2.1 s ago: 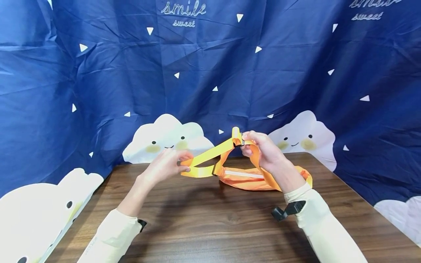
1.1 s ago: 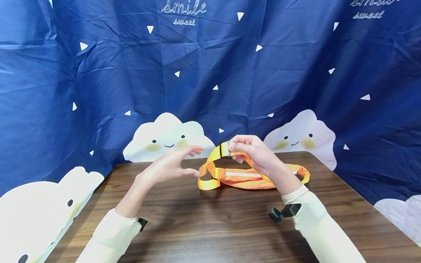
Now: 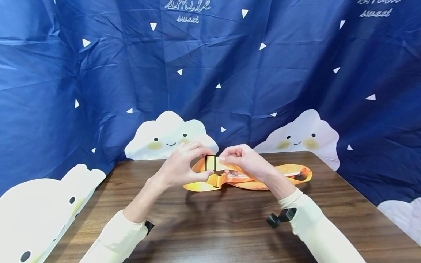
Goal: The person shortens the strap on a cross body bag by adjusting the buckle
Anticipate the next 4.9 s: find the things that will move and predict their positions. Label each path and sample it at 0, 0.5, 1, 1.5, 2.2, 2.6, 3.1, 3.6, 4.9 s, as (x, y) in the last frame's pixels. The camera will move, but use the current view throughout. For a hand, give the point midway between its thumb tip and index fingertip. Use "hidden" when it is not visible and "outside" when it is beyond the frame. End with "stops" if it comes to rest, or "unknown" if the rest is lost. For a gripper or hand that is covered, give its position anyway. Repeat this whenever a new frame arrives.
left hand: (217, 164) (219, 165) (219, 161) (220, 164) (217, 162) (220, 166) (215, 161) (219, 165) (213, 155)
right hand: (224, 163) (223, 164) (227, 161) (224, 163) (226, 160) (223, 164) (226, 159) (224, 161) (229, 156)

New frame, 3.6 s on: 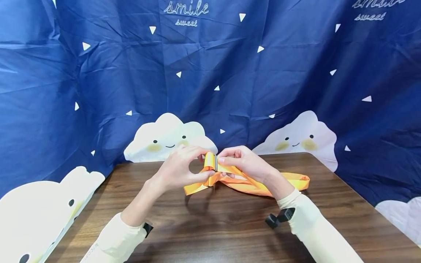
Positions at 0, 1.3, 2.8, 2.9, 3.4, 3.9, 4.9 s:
orange cross body bag with strap: (247, 185) (245, 187) (242, 193) (240, 194) (239, 198) stops
left hand: (218, 165) (212, 156) (214, 160) (209, 157) (213, 159) (217, 163) (218, 166)
right hand: (223, 162) (228, 157) (227, 157) (229, 156) (231, 156) (236, 157) (226, 157)

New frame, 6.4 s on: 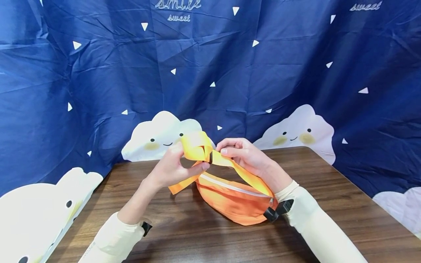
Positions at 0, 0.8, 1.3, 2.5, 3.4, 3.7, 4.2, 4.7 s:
orange cross body bag with strap: (232, 196) (232, 197) (232, 197) (229, 202) (241, 208) (242, 207) (239, 206) (229, 206)
left hand: (212, 160) (212, 160) (216, 164) (211, 159) (199, 166) (194, 169) (202, 147) (212, 161)
right hand: (224, 152) (224, 154) (222, 156) (234, 140) (282, 126) (281, 120) (234, 143) (220, 158)

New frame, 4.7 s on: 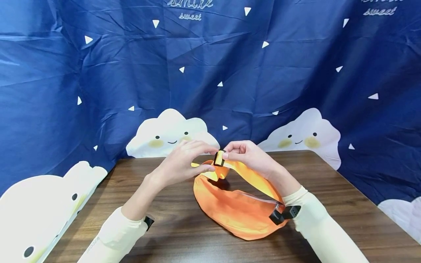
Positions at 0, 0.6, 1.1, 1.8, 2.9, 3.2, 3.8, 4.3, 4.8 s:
orange cross body bag with strap: (236, 206) (235, 206) (232, 207) (225, 205) (229, 204) (230, 205) (224, 202) stops

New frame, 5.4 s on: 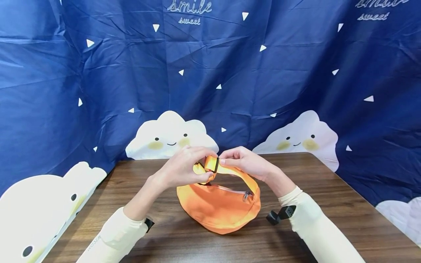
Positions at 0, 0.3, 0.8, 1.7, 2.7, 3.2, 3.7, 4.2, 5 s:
right hand: (224, 165) (226, 164) (225, 165) (225, 158) (236, 152) (231, 157) (226, 165) (230, 163) (230, 163)

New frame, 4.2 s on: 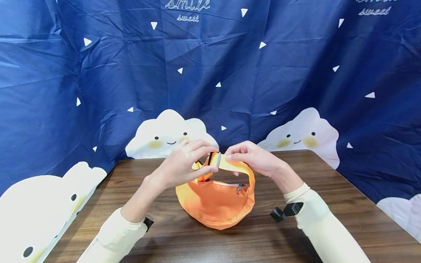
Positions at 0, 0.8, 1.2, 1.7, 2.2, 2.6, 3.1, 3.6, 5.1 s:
orange cross body bag with strap: (215, 199) (215, 198) (214, 198) (213, 196) (212, 195) (212, 193) (211, 192) (210, 189) (205, 187)
right hand: (230, 162) (230, 162) (226, 163) (228, 161) (225, 161) (227, 163) (227, 164) (225, 163) (231, 152)

